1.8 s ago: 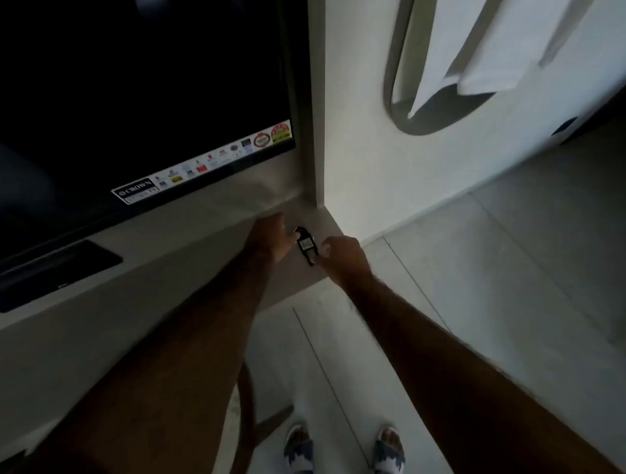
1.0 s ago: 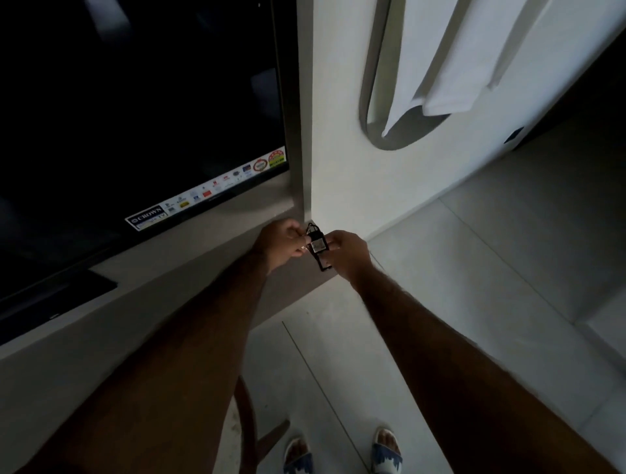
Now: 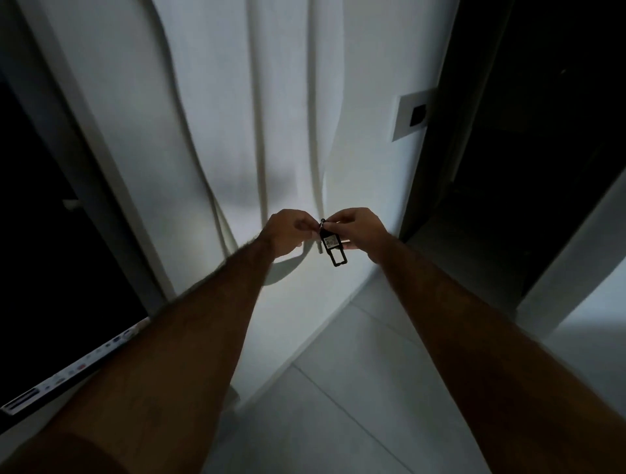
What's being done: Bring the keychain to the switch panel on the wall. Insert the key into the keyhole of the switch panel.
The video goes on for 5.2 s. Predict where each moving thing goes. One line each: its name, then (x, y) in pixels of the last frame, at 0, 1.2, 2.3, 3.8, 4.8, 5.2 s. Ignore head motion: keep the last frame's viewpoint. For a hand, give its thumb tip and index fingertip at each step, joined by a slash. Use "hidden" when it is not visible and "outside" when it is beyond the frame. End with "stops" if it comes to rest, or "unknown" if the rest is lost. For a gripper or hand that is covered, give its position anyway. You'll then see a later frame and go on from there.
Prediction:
keychain with black tag and metal key: (332, 241) (460, 143) (477, 110) (444, 91) (427, 99) (425, 101)
left hand: (311, 240)/(317, 234) (426, 135)/(419, 129) (441, 107)/(436, 102) (422, 89)/(414, 85) (423, 79)/(420, 60) (423, 79)/(420, 60)
right hand: (325, 226)/(327, 227) (459, 134)/(461, 132) (479, 104)/(478, 102) (445, 87)/(444, 85) (430, 95)/(427, 94) (426, 97)/(424, 97)

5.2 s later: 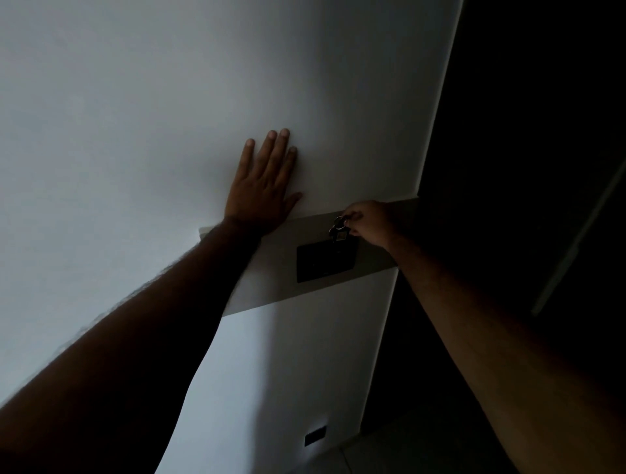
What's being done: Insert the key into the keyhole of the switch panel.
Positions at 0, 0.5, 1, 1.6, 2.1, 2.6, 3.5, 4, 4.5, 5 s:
keychain with black tag and metal key: (341, 234) (343, 240) (340, 241) (340, 243) (338, 246) (340, 246) (338, 242) (335, 241) (341, 243) (343, 244)
right hand: (346, 225)/(343, 222) (349, 230)/(344, 229) (345, 232)/(342, 226) (347, 234)/(342, 227) (346, 236)/(343, 234) (348, 237)/(344, 234) (343, 253)/(334, 240) (329, 243)/(328, 241) (346, 241)/(340, 234) (346, 245)/(342, 234)

